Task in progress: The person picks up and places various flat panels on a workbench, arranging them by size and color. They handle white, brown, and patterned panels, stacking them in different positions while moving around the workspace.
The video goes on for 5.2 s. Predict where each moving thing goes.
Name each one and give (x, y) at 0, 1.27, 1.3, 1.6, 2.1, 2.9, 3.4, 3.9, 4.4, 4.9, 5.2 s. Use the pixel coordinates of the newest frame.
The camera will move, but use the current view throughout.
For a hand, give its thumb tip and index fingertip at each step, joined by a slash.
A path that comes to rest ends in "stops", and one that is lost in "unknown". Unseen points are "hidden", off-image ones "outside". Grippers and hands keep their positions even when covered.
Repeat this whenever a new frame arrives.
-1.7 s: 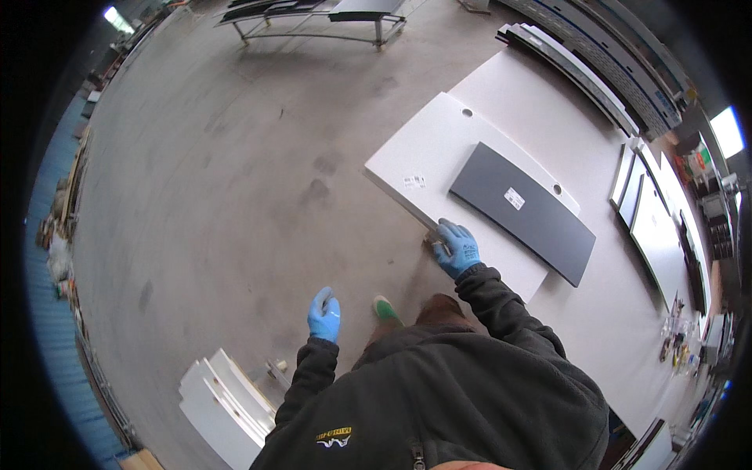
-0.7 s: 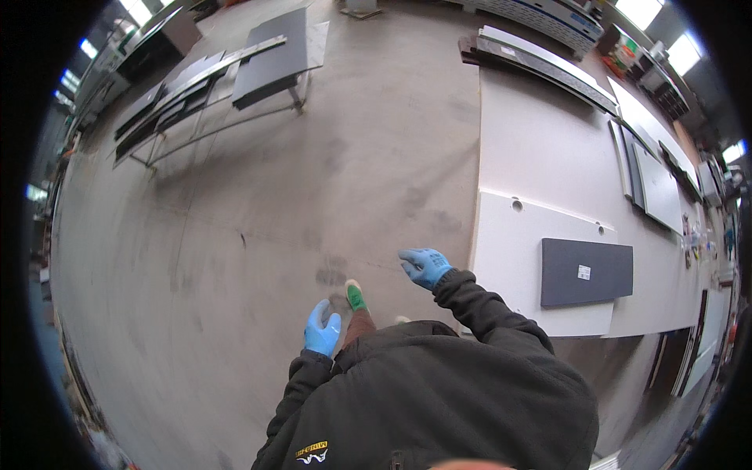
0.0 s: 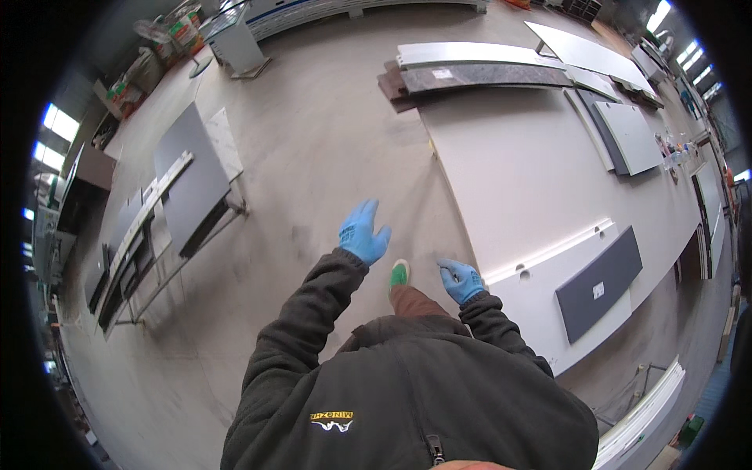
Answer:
dark marble-patterned panel: (488, 76) (504, 86) (504, 86) (506, 86) (520, 91) (540, 145) (541, 163) (520, 175) (536, 200) (560, 217) (563, 220)
narrow white strip with small drill holes: (488, 56) (488, 56) (488, 56) (488, 56) (487, 56) (525, 87) (512, 115) (503, 110) (507, 112) stops
left hand: (384, 226)/(374, 201) (432, 105)/(435, 74) (434, 106)/(437, 76) (436, 84)/(437, 62) (435, 75)/(438, 55) (444, 104)/(455, 85) (428, 129)/(440, 107) (430, 132)/(438, 107) (441, 133)/(445, 110) stops
right hand: (443, 273)/(442, 264) (483, 95)/(478, 109) (486, 96)/(479, 109) (494, 97)/(495, 106) (494, 116)/(492, 122) (508, 169)/(506, 176) (511, 191)/(504, 195) (480, 206)/(476, 211) (483, 230)/(480, 238) (497, 246)/(493, 253) (501, 248)/(493, 257)

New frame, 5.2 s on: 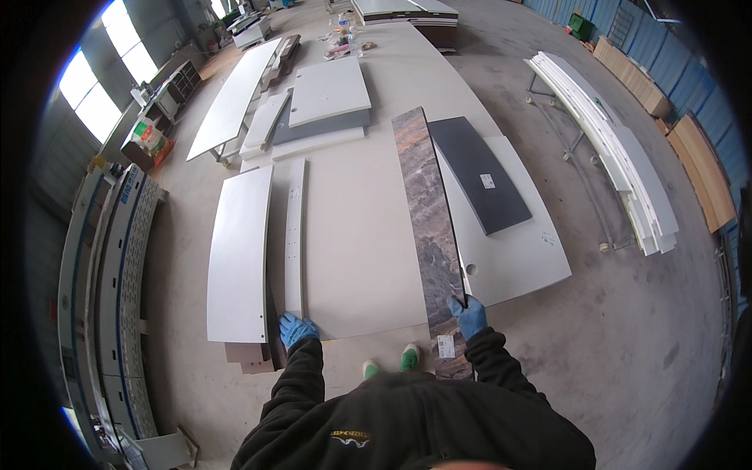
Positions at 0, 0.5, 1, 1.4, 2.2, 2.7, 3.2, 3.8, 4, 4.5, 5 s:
dark marble-patterned panel: (432, 231) (434, 229) (430, 230) (423, 236) (513, 247) (604, 247) (623, 189) (596, 106) (574, 87) (544, 54) (517, 26)
narrow white strip with small drill holes: (295, 237) (295, 238) (296, 239) (296, 245) (277, 278) (277, 278) (277, 278) (277, 278) (277, 278) (277, 278) hidden
left hand: (305, 320)/(286, 314) (307, 320)/(286, 315) (308, 322)/(287, 316) (310, 327)/(290, 322) (476, 299)/(470, 282) (604, 282)/(607, 287) (628, 206)/(626, 207) (604, 122)/(601, 124) (591, 106)/(587, 108) (556, 67)/(551, 68) (523, 31)/(521, 32)
right hand: (449, 299)/(453, 305) (450, 295)/(455, 300) (444, 298)/(449, 300) (441, 298)/(444, 301) (523, 327)/(521, 328) (613, 310)/(610, 308) (648, 252)/(646, 256) (621, 148)/(620, 154) (598, 120)/(598, 127) (563, 78)/(561, 83) (530, 41)/(529, 45)

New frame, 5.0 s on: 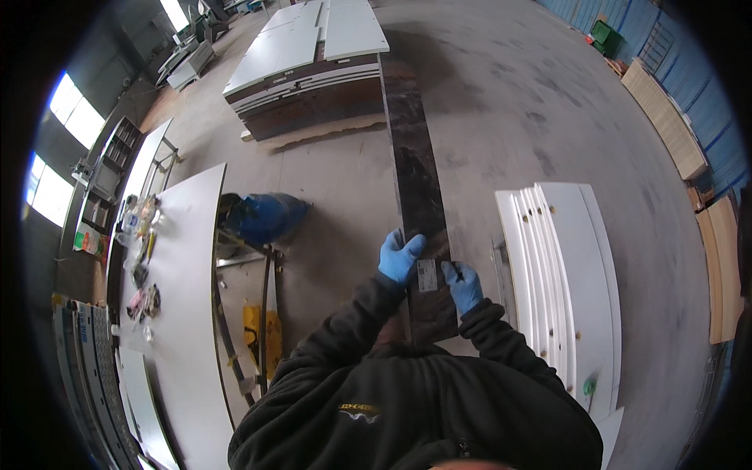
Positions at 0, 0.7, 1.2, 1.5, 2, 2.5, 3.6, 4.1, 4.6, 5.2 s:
dark marble-patterned panel: (418, 188) (452, 40) (437, 12) outside outside outside (328, 13) stops
left hand: (421, 238)/(418, 228) (443, 52)/(445, 55) (428, 14)/(429, 18) (417, 1)/(418, 4) (367, 13)/(371, 19) (363, 14)/(359, 16) stops
right hand: (443, 264)/(444, 267) (474, 62)/(470, 69) (450, 12)/(451, 15) outside outside outside (329, 8)/(331, 10) (331, 10)/(331, 12) (327, 7)/(324, 7) (332, 14)/(326, 12)

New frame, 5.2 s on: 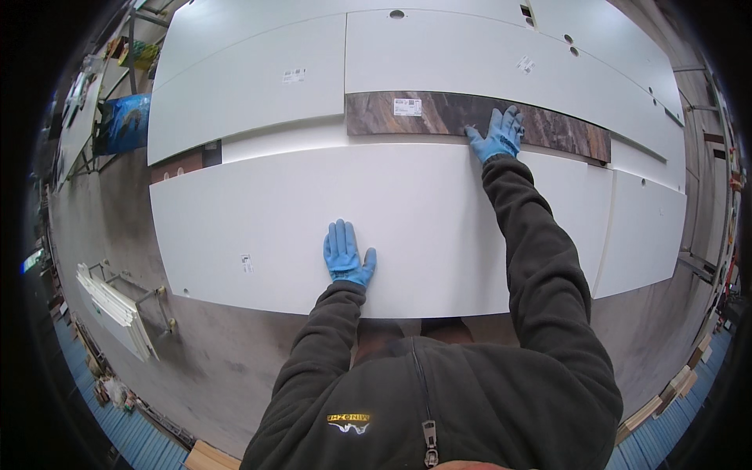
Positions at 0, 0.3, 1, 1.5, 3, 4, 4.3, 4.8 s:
left hand: (370, 251)/(348, 224) (368, 251)/(346, 224) (368, 245)/(343, 218) (262, 316)/(246, 307) (148, 277)/(151, 281) (112, 89)/(116, 88) (108, 53)/(112, 52) unknown
right hand: (470, 130)/(497, 109) (463, 129)/(491, 108) (401, 226)/(416, 200) (296, 298)/(292, 274) (174, 250)/(182, 253) (123, 72)/(131, 68) (128, 47)/(136, 44) outside

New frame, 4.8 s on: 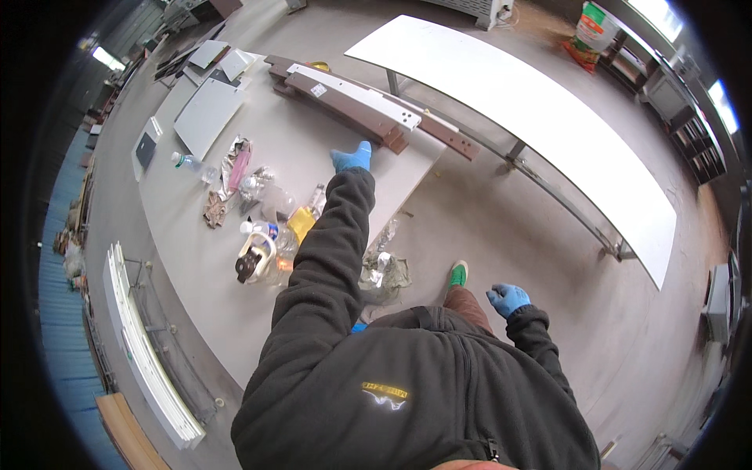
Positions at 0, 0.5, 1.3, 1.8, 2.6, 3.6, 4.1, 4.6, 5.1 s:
narrow white strip with three large end holes: (356, 93) (356, 93) (356, 93) (356, 93) (351, 88) (358, 77) (398, 40) (394, 51) (270, 133)
left hand: (367, 142)/(332, 151) (375, 111)/(336, 126) (373, 123)/(341, 137) (371, 124)/(342, 140) (371, 122)/(339, 134) (370, 115)/(344, 133) (423, 101)/(395, 93) (434, 120)/(422, 118) (395, 125)/(363, 131)
right hand: (489, 293)/(494, 291) (459, 150)/(462, 131) (441, 152)/(439, 127) (439, 143)/(437, 124) (412, 121)/(410, 104) (412, 105)/(407, 85) (441, 79)/(437, 58) (457, 94)/(446, 77) (437, 135)/(404, 109)

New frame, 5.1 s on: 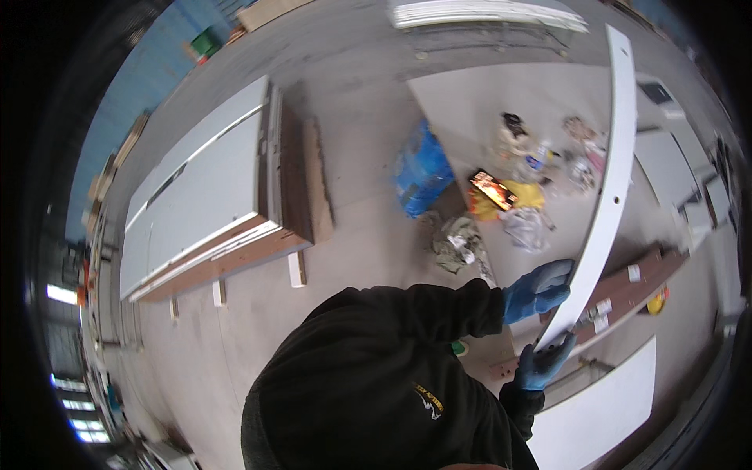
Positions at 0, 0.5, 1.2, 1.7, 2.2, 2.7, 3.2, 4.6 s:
narrow white strip with three large end holes: (613, 200) (308, 144) (269, 135) (240, 120) (225, 123) (220, 127) (233, 138) (224, 135)
left hand: (559, 302)/(570, 273) (324, 189)/(330, 181) (293, 142)/(297, 142) (254, 123)/(259, 126) (254, 151)/(257, 155) (269, 132)/(273, 134) (266, 129)/(270, 131) (250, 123)/(238, 126)
right hand: (531, 347)/(570, 332) (369, 247)/(363, 212) (318, 157)/(324, 134) (276, 115)/(279, 105) (258, 114)/(259, 106) (254, 119)/(252, 112) (268, 121)/(275, 125) (268, 120)/(273, 121)

